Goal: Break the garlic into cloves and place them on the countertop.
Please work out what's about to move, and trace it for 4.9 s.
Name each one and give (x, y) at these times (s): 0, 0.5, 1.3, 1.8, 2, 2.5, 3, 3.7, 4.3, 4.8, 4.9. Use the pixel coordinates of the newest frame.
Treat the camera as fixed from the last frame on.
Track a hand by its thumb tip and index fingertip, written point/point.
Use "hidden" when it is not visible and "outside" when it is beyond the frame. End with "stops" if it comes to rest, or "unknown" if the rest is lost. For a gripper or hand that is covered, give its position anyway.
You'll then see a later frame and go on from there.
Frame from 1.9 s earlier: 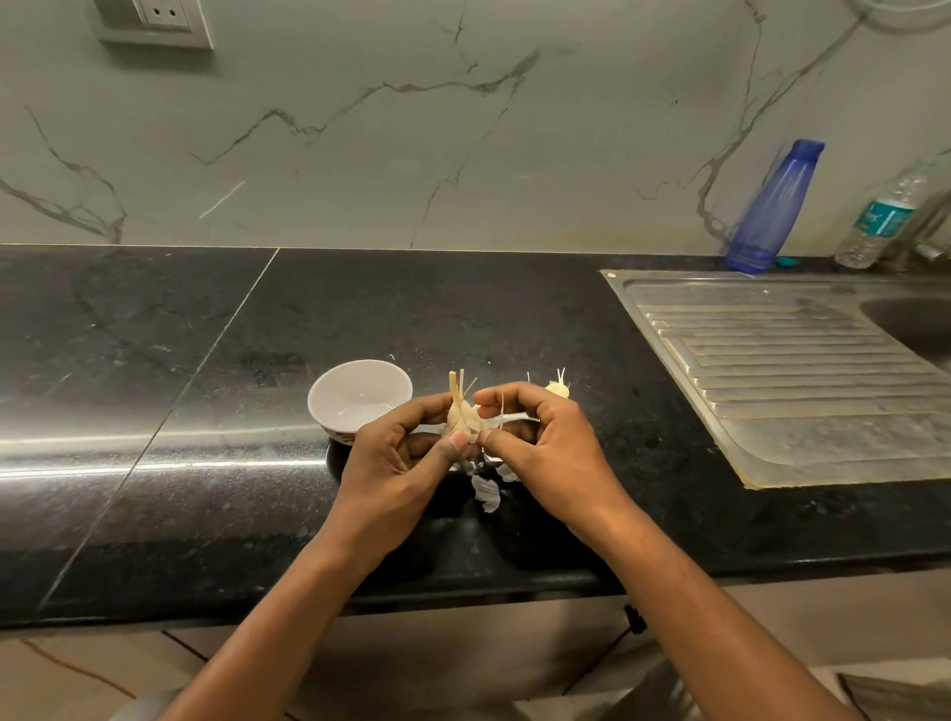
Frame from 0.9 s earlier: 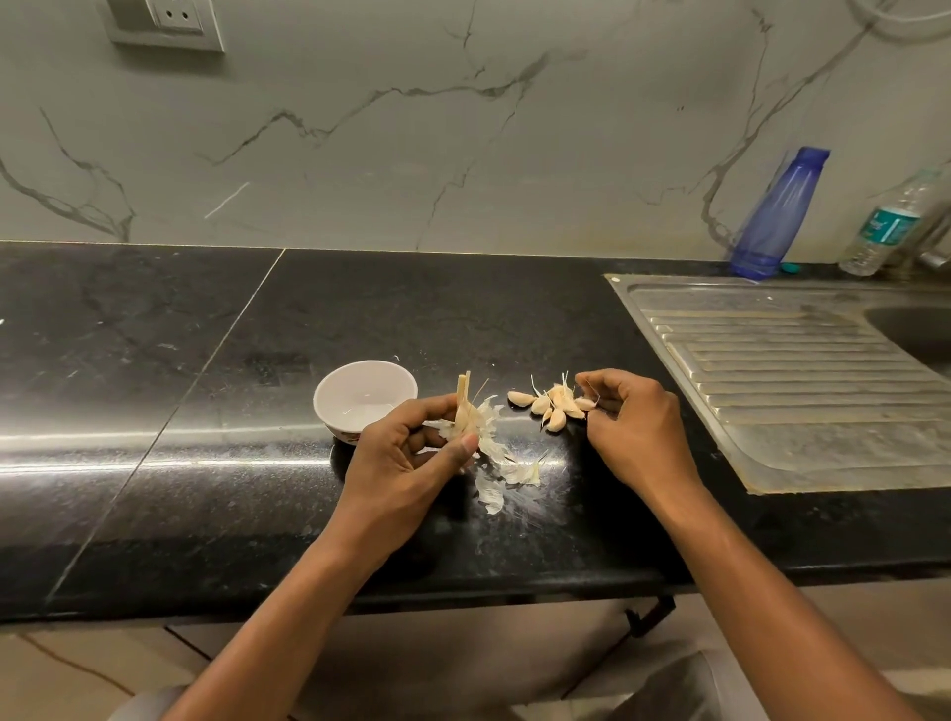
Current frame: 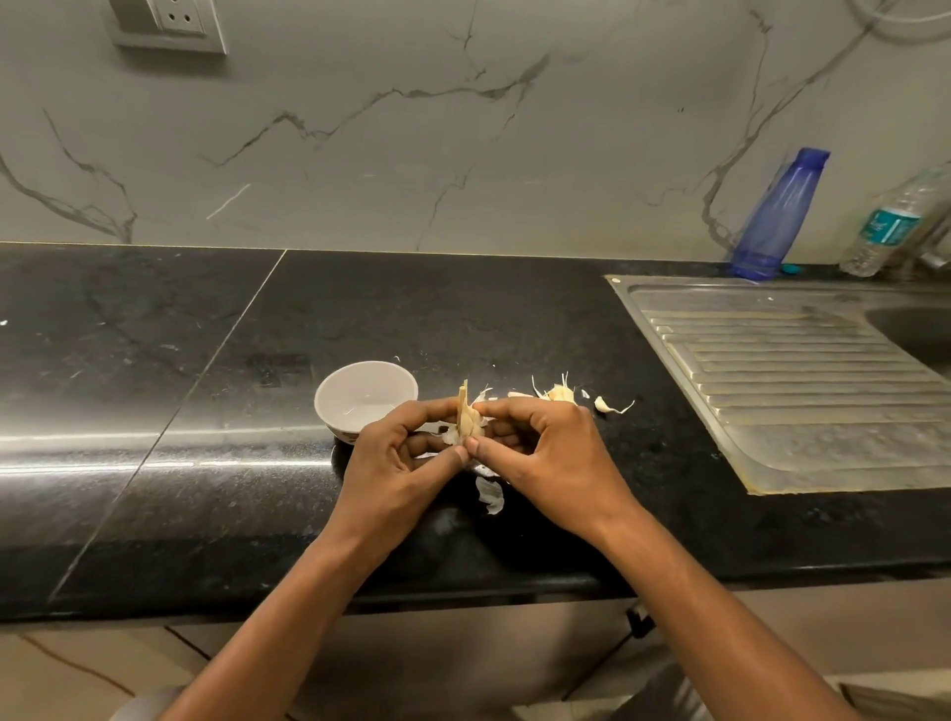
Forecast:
garlic bulb with stalk: (467, 419) (472, 421) (457, 414) (466, 417) (468, 421) (464, 423) (459, 425) (467, 422) (478, 425) stops
small garlic clove: hidden hidden (512, 408) (563, 412) (561, 403) hidden hidden hidden hidden hidden hidden
small garlic clove: hidden hidden hidden hidden hidden hidden (480, 435) (575, 411) hidden hidden hidden
left hand: (469, 450)/(466, 405) (468, 440)/(475, 406) (450, 425)/(462, 407) (461, 432)/(468, 411) (467, 435)/(471, 413) (467, 435)/(467, 419) (462, 432)/(466, 418) (463, 430)/(471, 403) (466, 433)/(478, 413) (480, 450)/(481, 431) (479, 453)/(479, 434)
right hand: (472, 443)/(469, 411) (477, 436)/(470, 428) (520, 407)/(519, 403) (567, 408)/(569, 404) (563, 404)/(562, 395) (479, 451)/(483, 429) (484, 441)/(478, 435) (581, 411)/(583, 394) (495, 423)/(492, 415) (484, 434)/(480, 426) (481, 437)/(481, 434)

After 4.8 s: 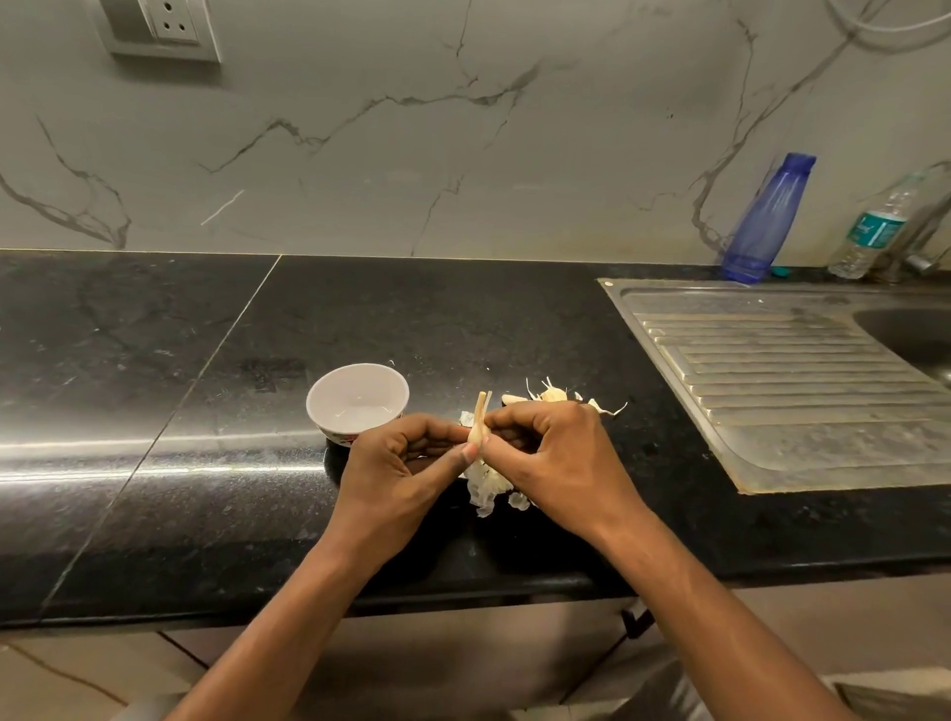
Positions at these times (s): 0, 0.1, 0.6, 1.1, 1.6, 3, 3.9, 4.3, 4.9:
left hand: (473, 452)/(474, 433) (472, 455)/(473, 436) (471, 451)/(476, 418) (470, 445)/(481, 414) (471, 455)/(485, 422) (453, 431)/(459, 413) (459, 436)/(466, 418) (451, 432)/(461, 416) (451, 430)/(461, 414)
right hand: (477, 436)/(473, 428) (474, 439)/(475, 436) (474, 433)/(476, 443) (478, 430)/(474, 418) (483, 435)/(492, 456) (553, 413)/(541, 412) (538, 400)/(534, 395) (473, 451)/(480, 441) (560, 421)/(556, 407)

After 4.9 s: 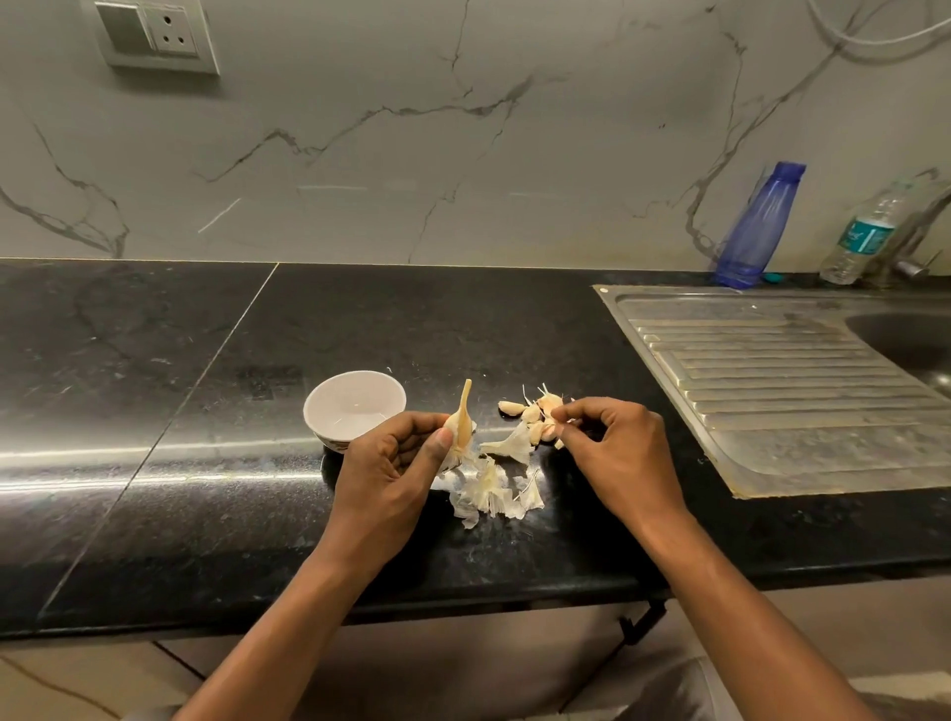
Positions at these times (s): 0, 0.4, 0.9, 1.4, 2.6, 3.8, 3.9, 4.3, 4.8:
garlic bulb with stalk: (459, 428) (464, 431) (465, 432) (457, 434) (472, 436) (469, 436) (489, 434) (471, 448) (460, 482)
slender garlic clove: hidden hidden (474, 435) (478, 441) (553, 448) stops
small pointed garlic clove: hidden hidden hidden hidden hidden (448, 427) (420, 415) (434, 414) (447, 416)
left hand: (448, 437)/(458, 420) (451, 439)/(462, 423) (462, 449)/(468, 430) (454, 441)/(467, 429) (467, 447)/(477, 433) (437, 429)/(457, 431) (420, 420)/(439, 420) (432, 425)/(441, 410) (446, 430)/(453, 411)
right hand: (556, 427)/(552, 413) (507, 418)/(508, 402) (466, 444)/(459, 435) (496, 426)/(484, 433) (557, 387)/(556, 379) (493, 395)/(480, 418) (505, 396)/(494, 420) (481, 458)/(477, 437) (549, 455)/(518, 431)

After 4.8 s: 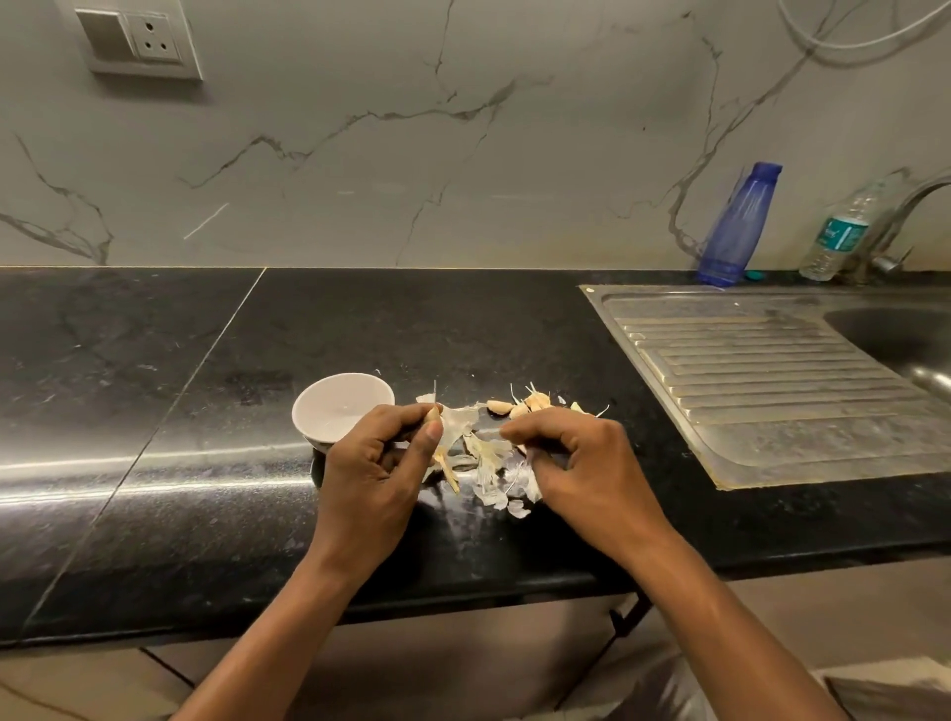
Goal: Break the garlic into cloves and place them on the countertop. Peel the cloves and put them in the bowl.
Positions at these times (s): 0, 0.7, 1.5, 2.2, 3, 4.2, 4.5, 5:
small white bowl: (340, 409) (340, 409) (347, 405) (404, 365) (415, 357) stops
plump garlic clove: (499, 407) (499, 407) (497, 398) (495, 390) (456, 324) (457, 314) (453, 321) (457, 323)
small pointed garlic clove: (434, 415) (538, 388) hidden hidden hidden hidden hidden hidden
left hand: (433, 429)/(440, 410) (499, 423)/(500, 397) (381, 443)/(365, 411) (416, 394)/(409, 374) (443, 331)/(446, 331) stops
right hand: (535, 451)/(504, 429) (547, 379)/(542, 377) (486, 403)/(492, 404) (490, 394)/(496, 395) (468, 331)/(451, 318) (466, 327)/(455, 307) (462, 332)/(451, 316) (472, 331)/(454, 319)

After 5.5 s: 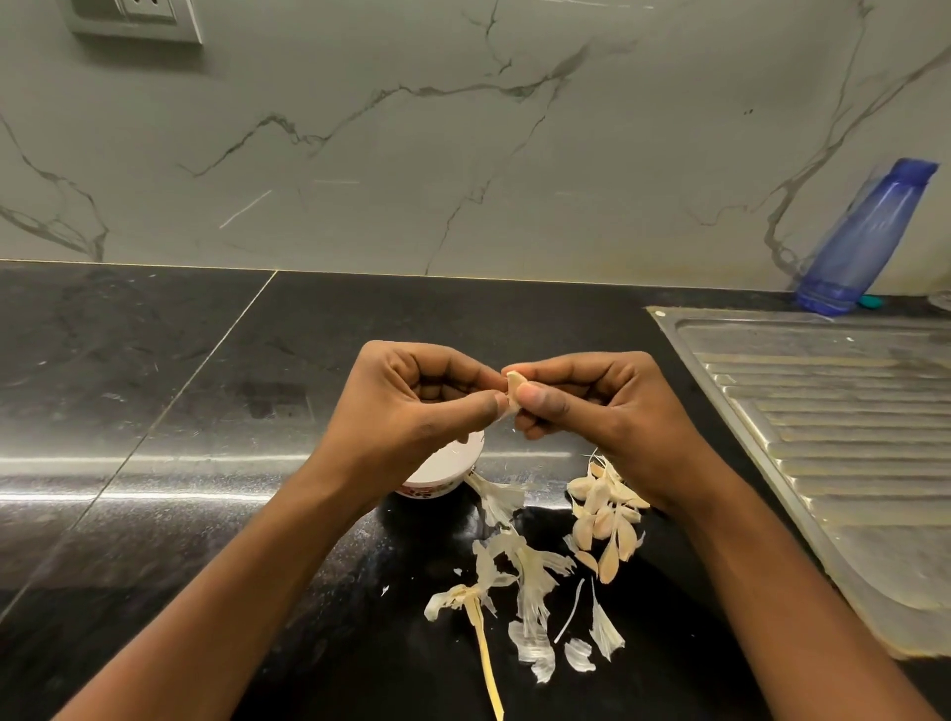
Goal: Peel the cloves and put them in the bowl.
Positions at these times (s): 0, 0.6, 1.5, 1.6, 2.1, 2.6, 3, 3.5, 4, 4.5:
plump garlic clove: (516, 389) (507, 406) (549, 365) (544, 373) (533, 396) (517, 396) (518, 387) (562, 355) (532, 390) (522, 394)
left hand: (501, 403)/(497, 389) (513, 409)/(499, 410) (492, 407)/(504, 396) (485, 406)/(506, 398) (506, 403)/(509, 406) (482, 398)/(491, 403) (479, 390)/(495, 399) (517, 421)/(509, 414) (511, 403)/(515, 399) (512, 413)/(513, 392)
right hand: (534, 398)/(514, 372) (526, 417)/(504, 390) (569, 372)/(546, 349) (558, 387)/(541, 361) (530, 418)/(537, 389) (519, 409)/(514, 377) (522, 407)/(523, 370) (570, 377)/(567, 329) (552, 404)/(530, 364) (543, 399)/(524, 373)

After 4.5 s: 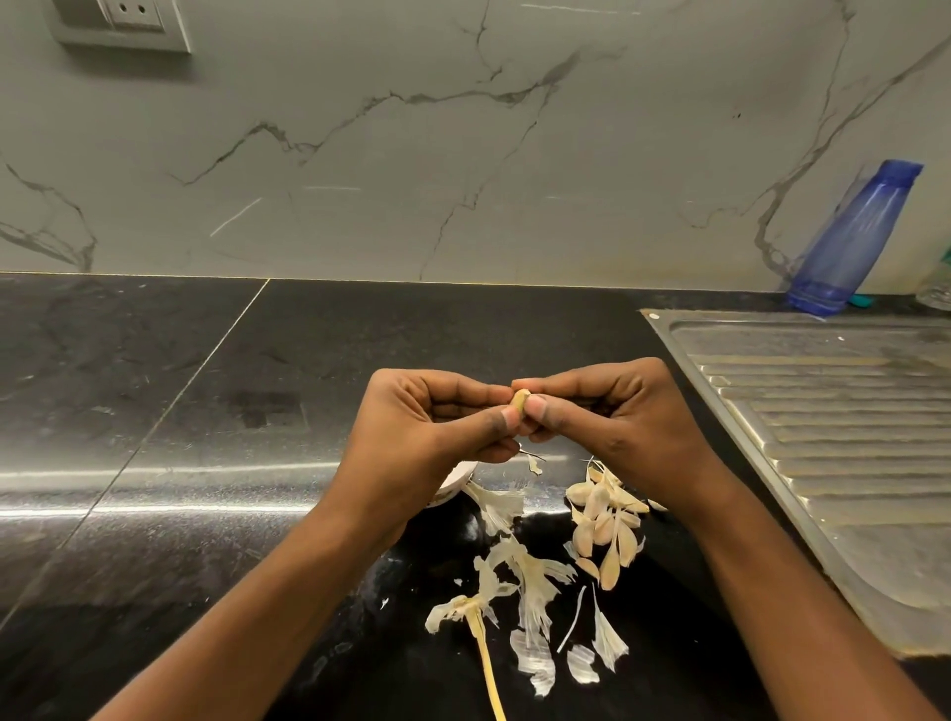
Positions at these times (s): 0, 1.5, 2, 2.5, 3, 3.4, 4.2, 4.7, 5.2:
plump garlic clove: (520, 401) (508, 395) (494, 379) (503, 397) (503, 403) (512, 400) (522, 411) (520, 406) (512, 402)
left hand: (510, 420)/(511, 399) (508, 413)/(504, 385) (486, 394)/(495, 368) (501, 411)/(500, 384) (502, 407)/(495, 389) (499, 405)/(502, 388) (511, 419)/(518, 385) (509, 410)/(516, 377) (502, 413)/(511, 379)
right hand: (541, 406)/(521, 380) (530, 400)/(517, 385) (546, 390)/(536, 390) (539, 418)/(525, 415) (525, 418)/(515, 419) (535, 409)/(533, 422) (543, 414)/(529, 405) (540, 402)/(532, 396) (535, 407)/(526, 397)

